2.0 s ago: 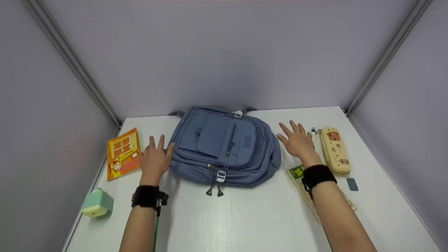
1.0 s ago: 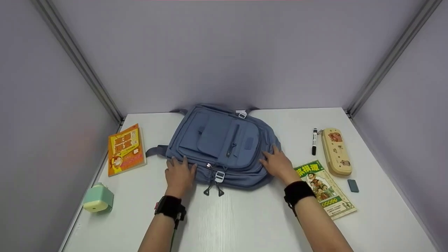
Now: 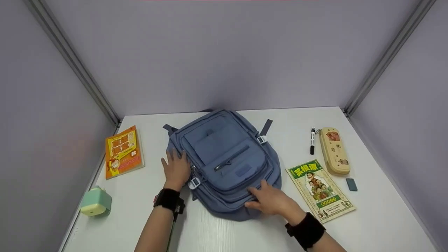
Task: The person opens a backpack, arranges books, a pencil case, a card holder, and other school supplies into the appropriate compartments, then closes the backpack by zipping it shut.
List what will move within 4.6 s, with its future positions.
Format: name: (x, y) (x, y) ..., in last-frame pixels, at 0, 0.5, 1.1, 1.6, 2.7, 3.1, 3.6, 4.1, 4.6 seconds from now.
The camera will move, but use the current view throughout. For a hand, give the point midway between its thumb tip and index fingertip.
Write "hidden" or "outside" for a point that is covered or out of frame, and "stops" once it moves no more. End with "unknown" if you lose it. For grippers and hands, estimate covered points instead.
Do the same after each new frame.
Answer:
left hand: (186, 156) (224, 181) (218, 178) (215, 172) (181, 162) (181, 158) (184, 161) (185, 173) (186, 182)
right hand: (246, 196) (252, 160) (252, 169) (251, 174) (246, 166) stops

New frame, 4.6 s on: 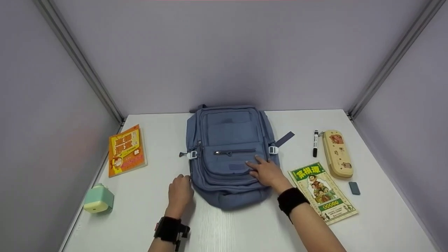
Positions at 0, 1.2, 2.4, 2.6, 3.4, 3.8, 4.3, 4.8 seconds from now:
left hand: (188, 182) (191, 190) (220, 205) (225, 204) (223, 193) (221, 185) (222, 186) (220, 183)
right hand: (247, 168) (247, 168) (247, 168) (247, 168) (225, 197) (229, 197) (229, 200) (234, 195)

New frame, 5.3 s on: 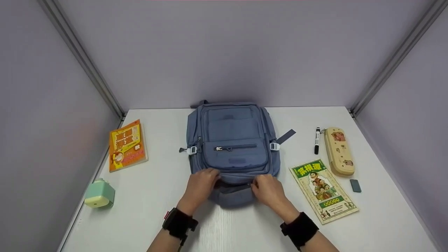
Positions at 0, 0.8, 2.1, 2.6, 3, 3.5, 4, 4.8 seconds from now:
left hand: (219, 176) (240, 180) (235, 167) (232, 168) (231, 167) stops
right hand: (253, 187) (257, 186) (281, 168) (280, 161) (278, 155) (280, 150) (279, 144) (236, 168)

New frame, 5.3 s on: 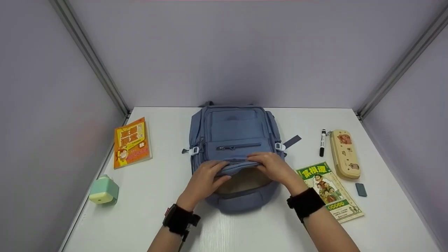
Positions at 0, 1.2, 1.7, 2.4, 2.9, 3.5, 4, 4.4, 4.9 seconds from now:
blue backpack: (236, 156) (234, 157) (233, 157) (229, 158) (226, 157) stops
green and cream book: (328, 192) (328, 192) (328, 192) (328, 192) (329, 192) (311, 179) (307, 178) stops
left hand: (229, 170) (215, 156) (214, 144) (203, 134) (197, 132) stops
right hand: (250, 163) (255, 147) (253, 136) (290, 149) (301, 186) (281, 174) (319, 184) (328, 185) (328, 187)

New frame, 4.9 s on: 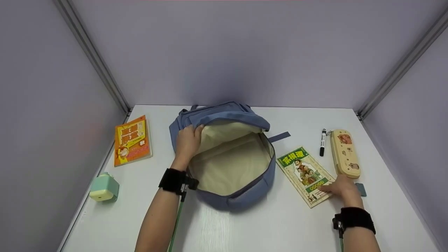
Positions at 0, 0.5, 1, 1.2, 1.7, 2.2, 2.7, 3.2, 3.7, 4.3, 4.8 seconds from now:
green and cream book: (307, 176) (310, 170) (320, 148) (309, 149) (275, 150) (255, 152) (241, 155) (238, 154) (232, 149) stops
left hand: (198, 131) (197, 126) (197, 125) (199, 124) (199, 124) (200, 125) (201, 126) (201, 127) (201, 127) (202, 129) (207, 133)
right hand: (327, 186) (333, 170) (347, 153) (339, 152) (299, 152) (276, 153) (262, 154) (261, 156) (253, 153) (261, 138) (263, 130)

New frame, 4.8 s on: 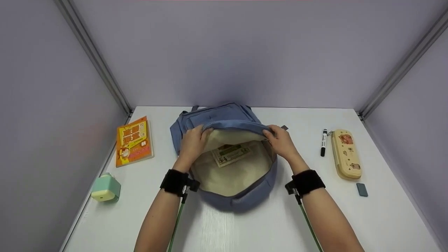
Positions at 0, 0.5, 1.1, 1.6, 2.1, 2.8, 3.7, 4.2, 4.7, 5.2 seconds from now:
orange book: (134, 141) (134, 141) (134, 141) (134, 141) (134, 141) (135, 141) (151, 153) stops
left hand: (207, 133) (204, 130) (200, 124) (199, 129) (171, 137) (159, 156) (164, 167) (144, 166) stops
right hand: (263, 130) (263, 132) (258, 129) (250, 122) (251, 117) (250, 120) unknown

